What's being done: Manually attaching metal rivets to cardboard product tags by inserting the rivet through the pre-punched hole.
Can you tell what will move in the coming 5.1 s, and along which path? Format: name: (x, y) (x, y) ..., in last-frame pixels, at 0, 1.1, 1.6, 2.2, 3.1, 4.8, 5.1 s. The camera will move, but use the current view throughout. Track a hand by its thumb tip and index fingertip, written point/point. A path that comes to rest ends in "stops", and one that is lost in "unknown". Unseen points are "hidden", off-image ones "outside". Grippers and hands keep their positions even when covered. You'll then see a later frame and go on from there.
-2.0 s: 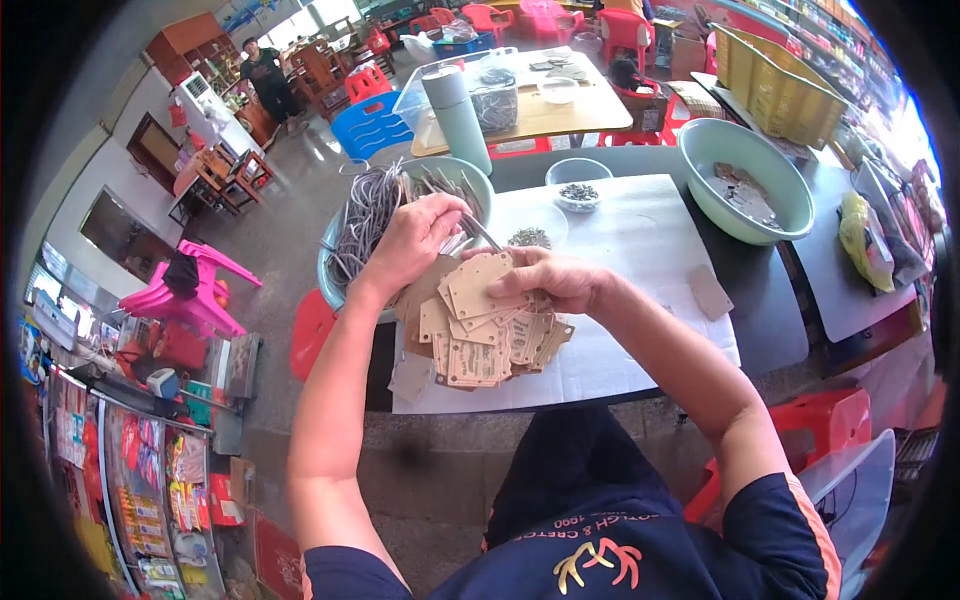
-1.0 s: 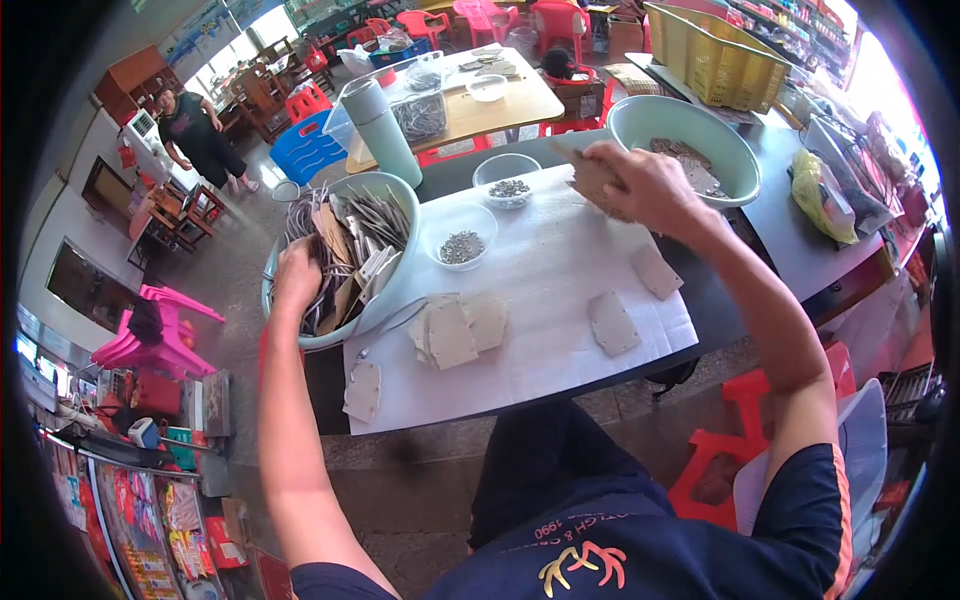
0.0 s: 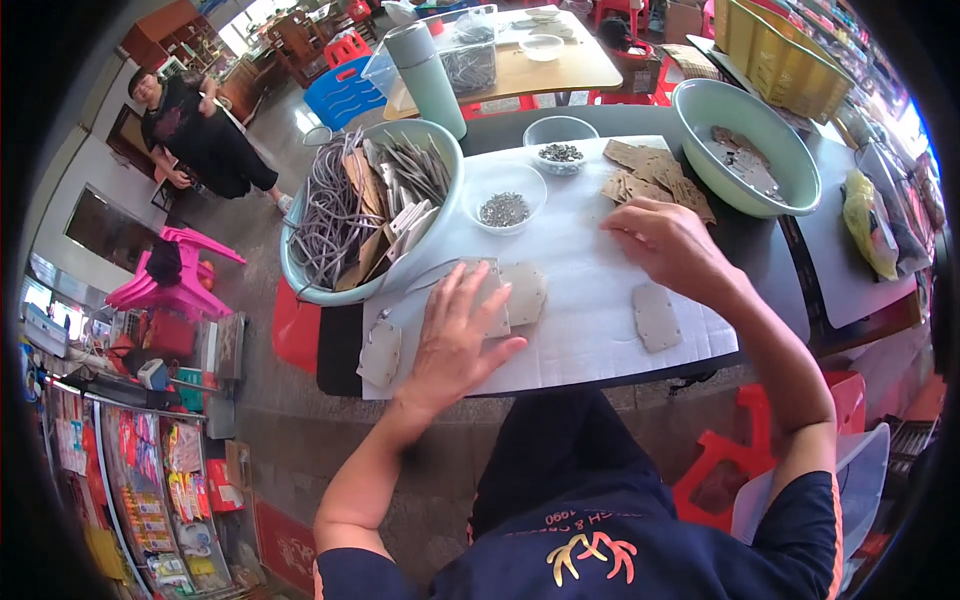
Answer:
pinch of small silver rivets: hidden hidden hidden (501, 212) (547, 276) stops
left hand: (513, 335)/(505, 288) (510, 351)/(522, 309) (576, 383)/(590, 358) (579, 384)/(587, 365) (597, 362)/(605, 334) stops
right hand: (622, 239)/(613, 229) (564, 200)/(564, 196) (516, 215)/(511, 203) (506, 207)/(499, 206) (524, 196)/(516, 190) (569, 153)/(560, 150) (566, 160)/(550, 149)

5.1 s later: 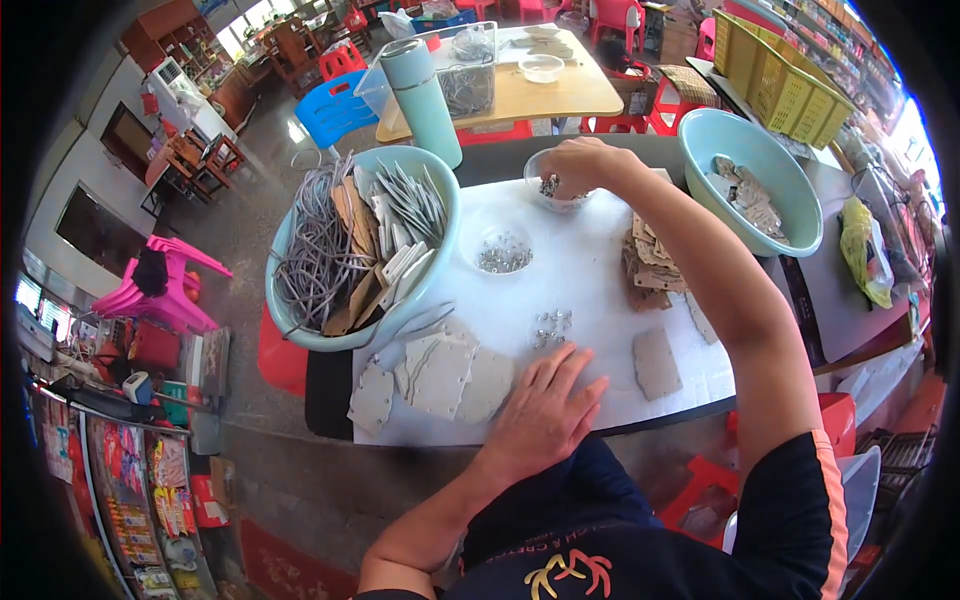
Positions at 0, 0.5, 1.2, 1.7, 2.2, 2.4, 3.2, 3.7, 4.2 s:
pinch of dark metal rivets: hidden (560, 169) hidden hidden (588, 315) (596, 313) stops
left hand: (591, 407)/(604, 379) (592, 405)/(604, 378) (599, 405)/(605, 359) (580, 391)/(570, 332) (539, 385)/(540, 346) (436, 389)/(431, 368) (395, 414)/(373, 391) (423, 409)/(406, 377) (527, 274)/(516, 231)
right hand: (564, 194)/(547, 181) (559, 169)/(559, 170) (598, 323)/(601, 317) (597, 316)/(594, 305) (607, 320)/(607, 312) (640, 339)/(647, 327) (652, 384)/(663, 360) stops

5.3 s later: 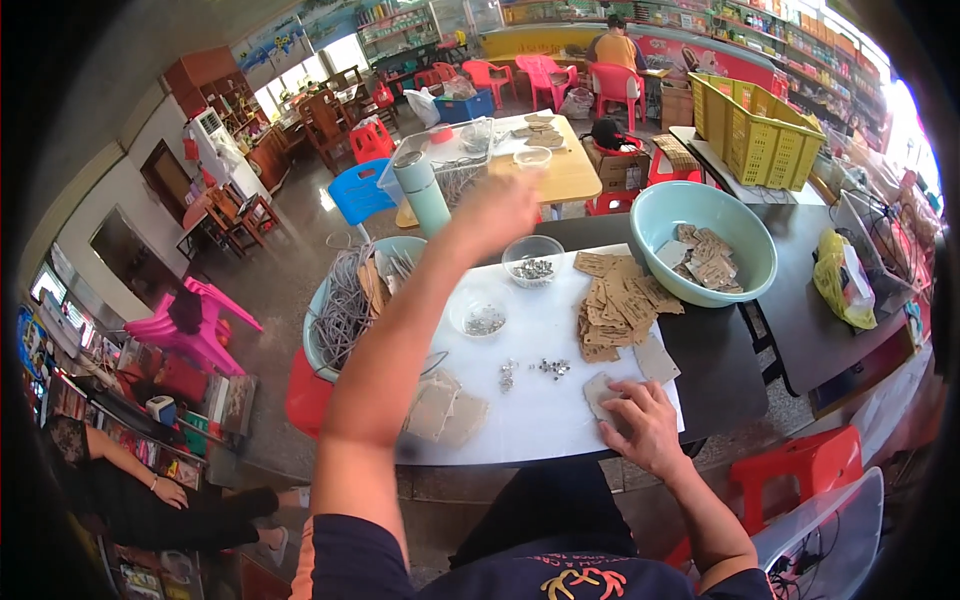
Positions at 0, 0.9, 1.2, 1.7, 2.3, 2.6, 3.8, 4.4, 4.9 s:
grey punched tag: (600, 396) (600, 396) (600, 396) (603, 405) (605, 407) (547, 438) (542, 450) (556, 450) (544, 444)
brown printed tag: hidden hidden hidden hidden hidden hidden (646, 331) (626, 368) (604, 425)
left hand: (534, 195)/(537, 178) outside outside (516, 515)/(541, 480) (563, 446)/(565, 408) (529, 441)/(536, 428) (530, 468)/(530, 462) (542, 454)/(532, 434) (532, 434)/(522, 420)
right hand: (607, 425)/(613, 406) (545, 332)/(540, 308) (515, 336)/(493, 313) (616, 436)/(622, 407) (614, 421)/(620, 394) (586, 425)/(580, 423) (656, 347)/(653, 330) (643, 376)/(632, 374) (622, 424)/(616, 412)

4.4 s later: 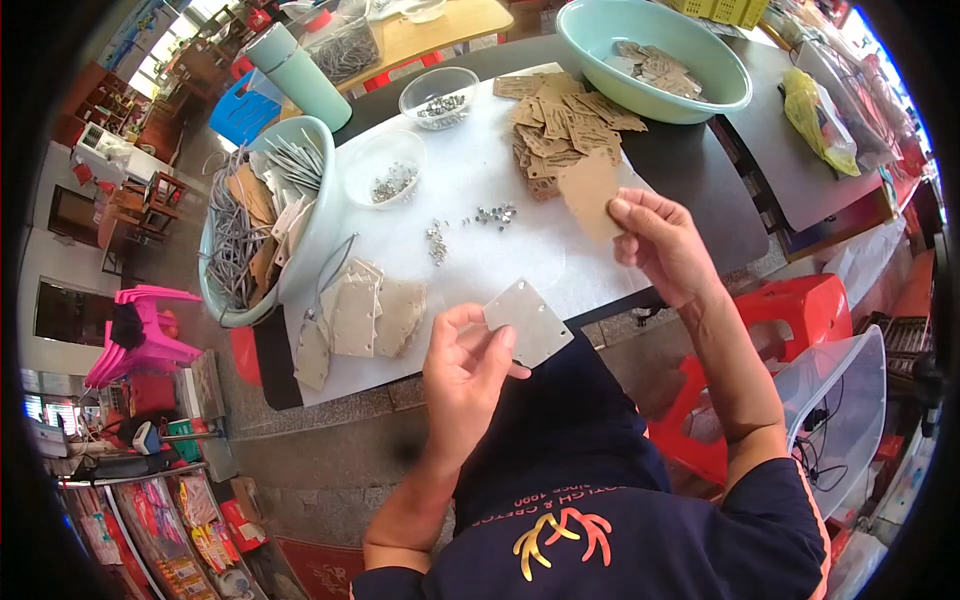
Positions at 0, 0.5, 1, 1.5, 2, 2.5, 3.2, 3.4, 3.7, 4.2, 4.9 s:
grey punched tag: (525, 324) (504, 319) (524, 339) (524, 328) (531, 332) (535, 328) (521, 331) (521, 341) (503, 295) (494, 310) (460, 339)
brown printed tag: (593, 195) (583, 275) (554, 329) (545, 320) (542, 327) (540, 324) (528, 325) (529, 333) (521, 289) (509, 306) (481, 339)
left hand: (507, 332)/(486, 308) (487, 307)/(468, 291) (518, 316)/(504, 298) (512, 310)/(502, 290) (506, 310)/(511, 297) (519, 313)/(512, 291) (507, 309)/(508, 286) (516, 302)/(523, 273) (481, 340)/(481, 275) (489, 312)/(511, 287) (449, 336)/(474, 319)
right hand: (618, 202)/(602, 202) (607, 269)/(596, 254) (589, 342)/(581, 345) (574, 289)/(564, 278) (569, 300)/(565, 285) (562, 295)/(564, 276) (545, 280)/(553, 263) (541, 308)/(553, 309) (560, 280)/(560, 291) (550, 292)/(548, 301) (516, 305)/(528, 332)

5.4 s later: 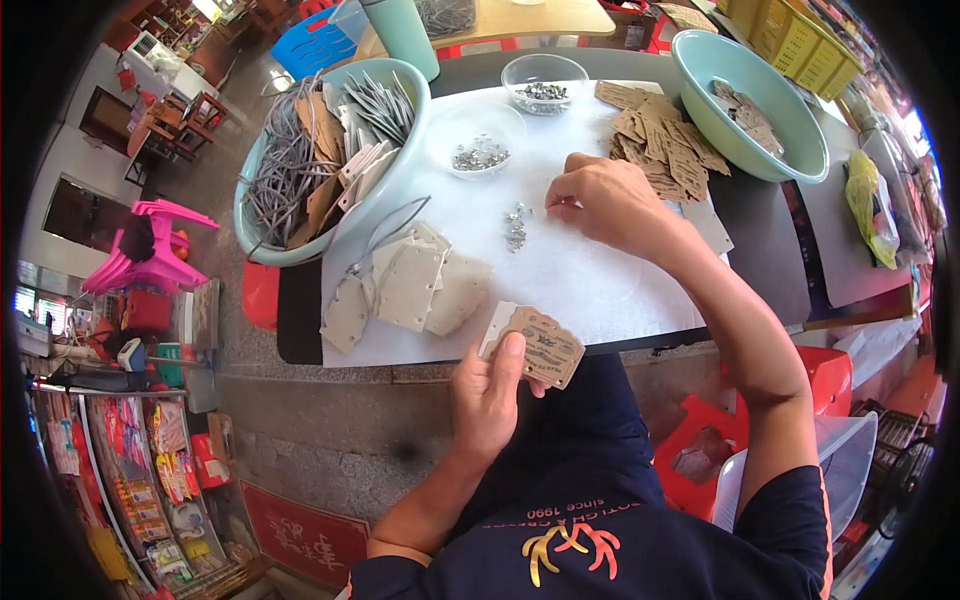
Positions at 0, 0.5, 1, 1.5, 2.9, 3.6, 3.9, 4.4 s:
grey punched tag: (526, 343) (527, 328) (535, 327) (539, 321) (551, 321) (561, 343) (554, 345) (557, 324)
brown printed tag: (540, 346) (542, 332) (547, 332) (551, 326) (565, 329) (569, 355) (562, 356) (566, 335)
left hand: (509, 334)/(538, 325) (518, 324)/(533, 307) (528, 320)/(544, 314) (533, 312)/(549, 309) (546, 314)/(558, 308) (558, 338)/(566, 337) (555, 338)/(560, 339) (558, 319)/(565, 322)
right hand: (563, 210)/(562, 206) (553, 206)/(554, 206) (554, 209)/(563, 202) (559, 189)/(560, 184) (580, 284)/(573, 287) (586, 308)/(576, 321) (585, 312)/(572, 321) (592, 307)/(572, 297)

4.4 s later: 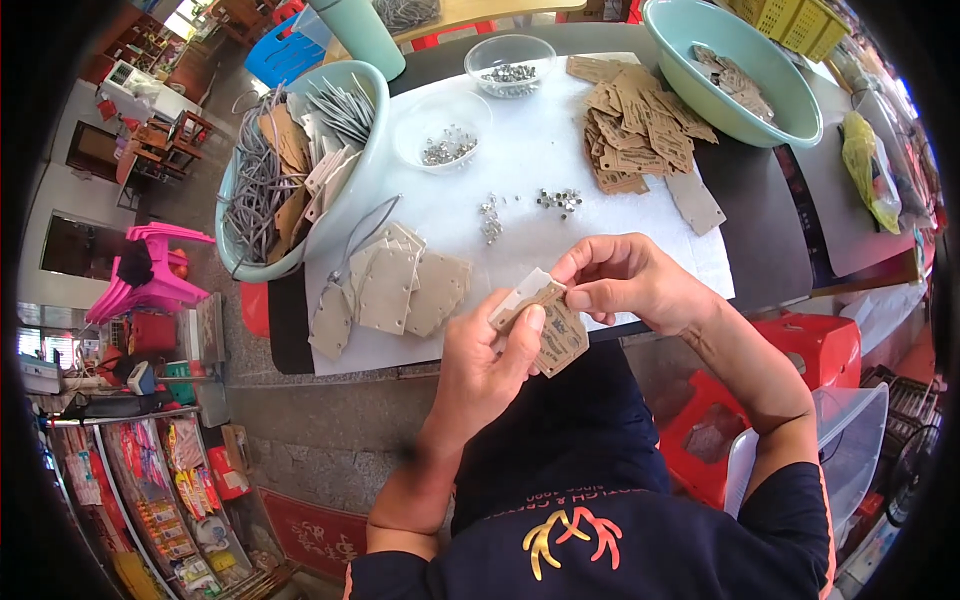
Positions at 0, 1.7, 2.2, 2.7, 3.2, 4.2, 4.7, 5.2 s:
grey punched tag: (538, 316) (548, 336) (542, 299) (531, 273) (534, 283) (543, 301) (541, 299) (542, 293)
brown printed tag: (549, 327) (553, 349) (546, 309) (533, 283) (532, 296) (546, 314) stops
left hand: (537, 312)/(548, 313) (537, 310)/(557, 319) (537, 263)/(568, 276) (531, 228)/(558, 248) (543, 243)/(561, 265) (555, 281)/(560, 287) (552, 280)/(554, 288) (554, 276)/(558, 271)
right hand: (574, 297)/(553, 286) (589, 317)/(573, 304) (592, 274)/(568, 270) (589, 235)/(562, 240) (588, 258)/(577, 253) (591, 262)/(576, 273) (586, 279)/(572, 274) (580, 274)/(574, 275)

